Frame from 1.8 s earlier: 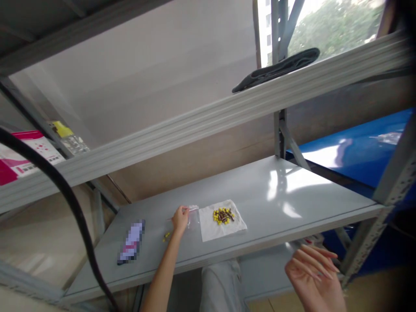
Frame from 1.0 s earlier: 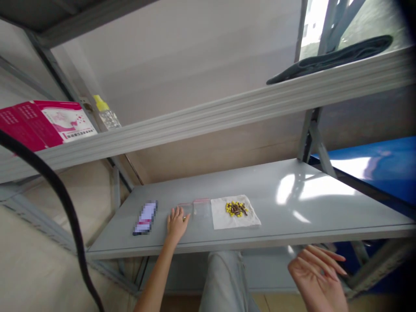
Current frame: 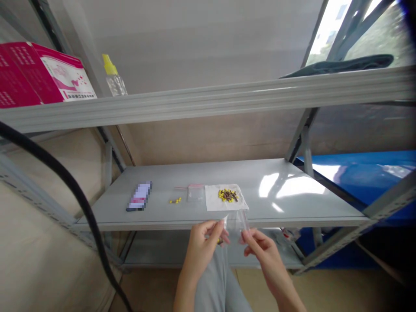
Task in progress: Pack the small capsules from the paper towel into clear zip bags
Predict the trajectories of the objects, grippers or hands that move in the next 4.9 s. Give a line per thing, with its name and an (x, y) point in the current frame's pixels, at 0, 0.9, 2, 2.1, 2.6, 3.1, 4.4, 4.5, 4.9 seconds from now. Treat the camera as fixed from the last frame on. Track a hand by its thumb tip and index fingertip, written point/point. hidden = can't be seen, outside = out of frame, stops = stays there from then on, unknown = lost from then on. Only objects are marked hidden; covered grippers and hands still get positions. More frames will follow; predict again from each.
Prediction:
clear zip bag with red strip: (234, 227) (230, 236) (231, 225) (232, 225) (226, 226) (228, 228) (226, 231) (227, 231) (229, 234)
left hand: (225, 222)/(229, 238) (233, 234)/(233, 251) (236, 230)/(237, 244) (237, 231)/(237, 245) (231, 230)/(230, 244) (234, 231)/(234, 247) (233, 235)/(238, 245) (233, 236)/(237, 245) (229, 238)/(234, 247)
right hand: (242, 234)/(241, 244) (234, 248)/(230, 249) (237, 237)/(233, 240) (236, 238)/(233, 241) (232, 239)/(230, 245) (236, 240)/(233, 248) (234, 240)/(231, 239) (235, 241)/(231, 241) (233, 240)/(232, 243)

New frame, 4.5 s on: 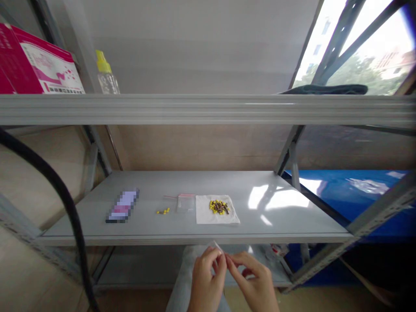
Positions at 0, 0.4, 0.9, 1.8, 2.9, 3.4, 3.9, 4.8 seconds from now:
clear zip bag with red strip: (218, 250) (220, 253) (216, 252) (220, 250) (227, 270) (213, 279) (223, 299) (226, 238)
left hand: (224, 256)/(228, 267) (220, 258)/(225, 269) (216, 257)/(221, 268) (224, 263)/(229, 276) outside/(237, 263) (209, 283)/(219, 276) (217, 302)/(230, 295) (235, 246)/(206, 217)
right hand: (226, 263)/(222, 262) (224, 261)/(223, 264) (220, 262)/(218, 264) (233, 259)/(231, 254) (220, 275)/(217, 271) unknown

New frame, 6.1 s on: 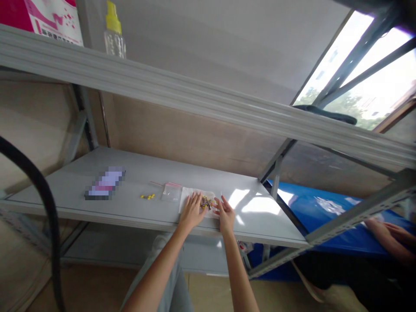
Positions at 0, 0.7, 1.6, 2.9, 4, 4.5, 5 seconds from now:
right hand: (220, 201)/(223, 195) (216, 201)/(219, 196) (217, 201)/(220, 196) (219, 202)/(220, 198) (217, 195)/(212, 191) stops

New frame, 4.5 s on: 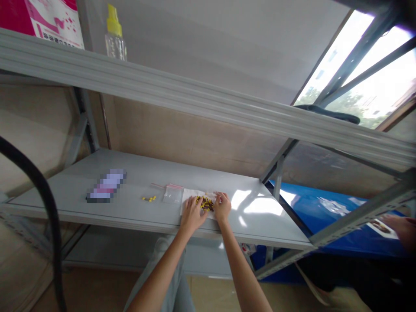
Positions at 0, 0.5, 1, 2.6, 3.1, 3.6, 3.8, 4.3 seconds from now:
clear zip bag with red strip: (211, 200) (211, 201) (210, 202) (207, 204) (193, 203) (194, 207) (196, 211) (197, 213)
left hand: (205, 211)/(204, 199) (205, 211)/(204, 199) (205, 211)/(204, 199) (196, 207)/(197, 191) (192, 198)/(192, 202) (190, 197)/(191, 201) (193, 199)/(193, 202) (194, 200)/(192, 202)
right hand: (219, 196)/(215, 193) (219, 198)/(214, 194) (219, 199)/(214, 193) (221, 202)/(223, 198) (201, 199)/(198, 201) (199, 202)/(196, 202) (202, 201)/(199, 202) (204, 201)/(200, 202)

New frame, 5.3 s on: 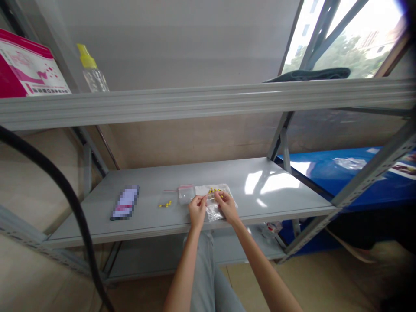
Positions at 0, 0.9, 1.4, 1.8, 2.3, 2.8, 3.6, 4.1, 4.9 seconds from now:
clear zip bag with red strip: (213, 208) (214, 210) (212, 207) (213, 208) (213, 209) (211, 209) (189, 190) (186, 195) (186, 195)
left hand: (207, 197)/(207, 202) (210, 197)/(210, 200) (204, 196)/(207, 200) (205, 197)/(207, 201) (208, 197)/(208, 198) (209, 197)/(209, 199) (188, 191)/(191, 198) (176, 188)/(175, 183) (165, 201)/(160, 199)

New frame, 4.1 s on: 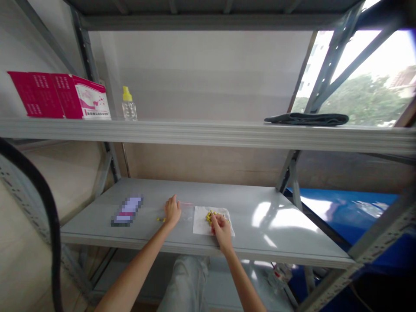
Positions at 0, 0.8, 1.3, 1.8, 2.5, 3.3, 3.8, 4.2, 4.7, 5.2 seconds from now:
clear zip bag with yellow capsules: (162, 217) (161, 215) (149, 227) (168, 258) (164, 249) (176, 229) (187, 226) (182, 228) (179, 245) (185, 259)
left hand: (178, 203)/(178, 198) (165, 214)/(162, 212) (157, 220)/(156, 219) (188, 244)/(185, 238) (185, 247)/(182, 245) (192, 226)/(188, 239) (199, 229)/(197, 241) (193, 230)/(195, 242) (196, 240)/(196, 255) (200, 245)/(198, 264)
right hand: (213, 215)/(213, 221) (213, 216)/(213, 221) (208, 220)/(211, 226) (194, 232)/(191, 228) (188, 242)/(186, 243) (194, 234)/(208, 229) (196, 237)/(209, 231) (193, 241)/(208, 232) (199, 244)/(203, 236) (205, 249)/(199, 249)

